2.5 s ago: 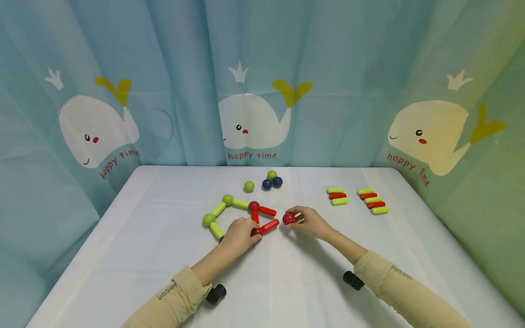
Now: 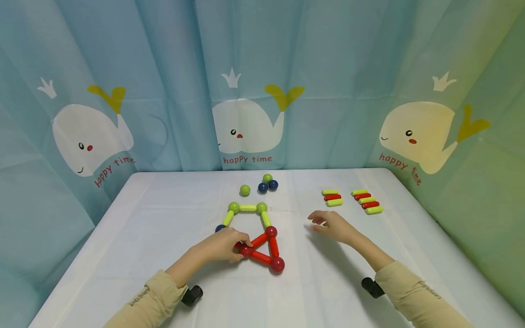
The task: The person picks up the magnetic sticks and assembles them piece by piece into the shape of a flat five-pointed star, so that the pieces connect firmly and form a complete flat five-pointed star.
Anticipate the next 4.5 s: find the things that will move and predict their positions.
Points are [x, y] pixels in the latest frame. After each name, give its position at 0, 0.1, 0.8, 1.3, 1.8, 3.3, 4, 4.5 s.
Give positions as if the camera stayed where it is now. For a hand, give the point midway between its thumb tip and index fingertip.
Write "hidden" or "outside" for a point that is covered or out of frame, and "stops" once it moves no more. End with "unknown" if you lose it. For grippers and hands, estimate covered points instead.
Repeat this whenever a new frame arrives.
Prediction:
red magnetic ball: [277, 264] [274, 268] [258, 269] [248, 271] stops
lime green magnetic stick: [334, 202] [334, 202] [334, 203] [334, 204] [334, 203] [318, 208] [295, 212] [281, 213]
left hand: [256, 254] [254, 254] [240, 245] [246, 240] [270, 240] stops
right hand: [321, 224] [323, 222] [336, 210] [342, 205] [345, 203] [330, 210] [305, 213] [291, 214]

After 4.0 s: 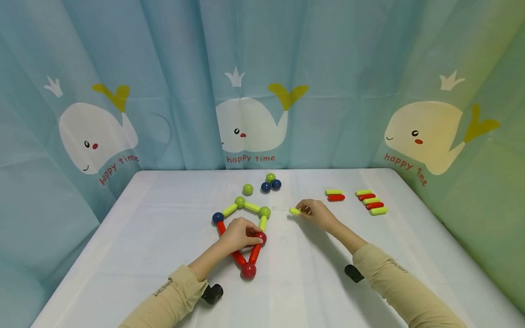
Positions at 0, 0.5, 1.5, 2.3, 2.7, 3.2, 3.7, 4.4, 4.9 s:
red magnetic ball: [249, 271] [249, 271] [257, 270] stops
lime green magnetic stick: [298, 211] [283, 213] [278, 211] stops
red magnetic stick: [336, 198] [336, 198] [336, 198] [336, 198] [332, 199] [335, 197] [336, 202] [324, 208] [310, 209]
right hand: [308, 213] [294, 214] [289, 211] [319, 206] [337, 202] [347, 200] [349, 203] [336, 209] [322, 211]

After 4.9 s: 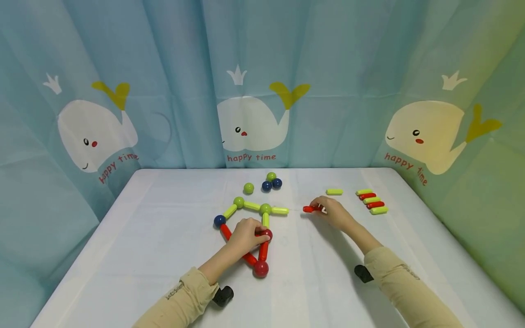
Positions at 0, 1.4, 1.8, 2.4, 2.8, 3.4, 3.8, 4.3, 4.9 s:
red magnetic stick: [311, 209] [279, 230] stops
dark blue magnetic ball: [276, 183] [276, 183] [276, 183] [276, 183] [277, 183] [285, 190] [291, 193] [298, 199] [293, 212]
right hand: [323, 210] [290, 230] [294, 218] [294, 191] [291, 190] [293, 191] [299, 195] [306, 200] [301, 213]

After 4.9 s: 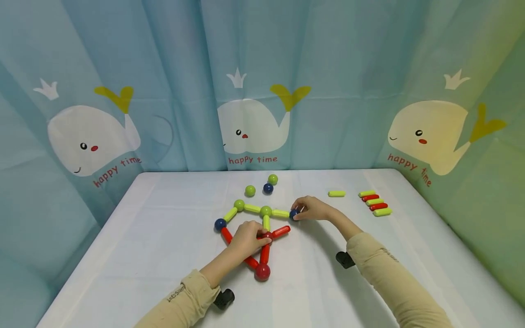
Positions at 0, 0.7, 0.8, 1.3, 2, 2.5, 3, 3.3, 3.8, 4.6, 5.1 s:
red magnetic ball: [262, 272] [262, 272] [262, 272] [250, 275] hidden hidden hidden hidden [203, 247] stops
lime green magnetic stick: [281, 213] [281, 219] [282, 219] [288, 227] [285, 247] [282, 258] [274, 262] [264, 264] stops
red magnetic stick: [281, 231] [281, 231] [281, 231] [283, 242] [272, 258] [264, 265] [257, 266] [247, 265] [249, 270] stops
dark blue magnetic ball: [294, 214] [293, 224] [294, 225] [298, 238] [290, 263] [281, 277] [271, 280] [257, 281] stops
left hand: [280, 239] [280, 242] [281, 246] [279, 245] [272, 254] [266, 258] [260, 258] [251, 254] [264, 248] [282, 248] [283, 249]
right hand: [303, 215] [304, 226] [304, 227] [310, 240] [310, 257] [327, 225] [340, 204] [344, 198] stops

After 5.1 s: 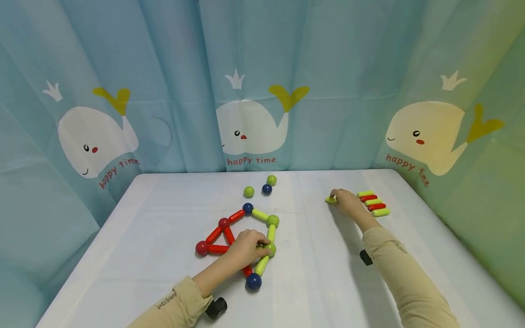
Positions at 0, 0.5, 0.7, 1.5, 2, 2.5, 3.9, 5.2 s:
lime green magnetic stick: [332, 200] [321, 204] [316, 209] [298, 234] [289, 246] stops
right hand: [343, 200] [332, 204] [327, 209] [309, 235] [299, 247] [295, 247] [294, 245] [391, 213]

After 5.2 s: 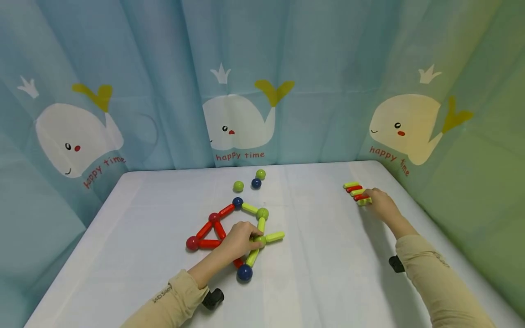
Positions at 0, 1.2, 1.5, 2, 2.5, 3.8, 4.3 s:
lime green magnetic stick: [275, 237] [275, 237] [275, 237] [275, 237] [275, 237] [271, 231] [266, 229]
lime green magnetic stick: [365, 201] [350, 206] [340, 203] [318, 203] [296, 211] [267, 214] [263, 214]
left hand: [274, 242] [274, 241] [274, 241] [274, 241] [274, 241] [271, 238] [265, 235]
right hand: [375, 201] [362, 208] [351, 206] [329, 204] [308, 211] [278, 215] [273, 215]

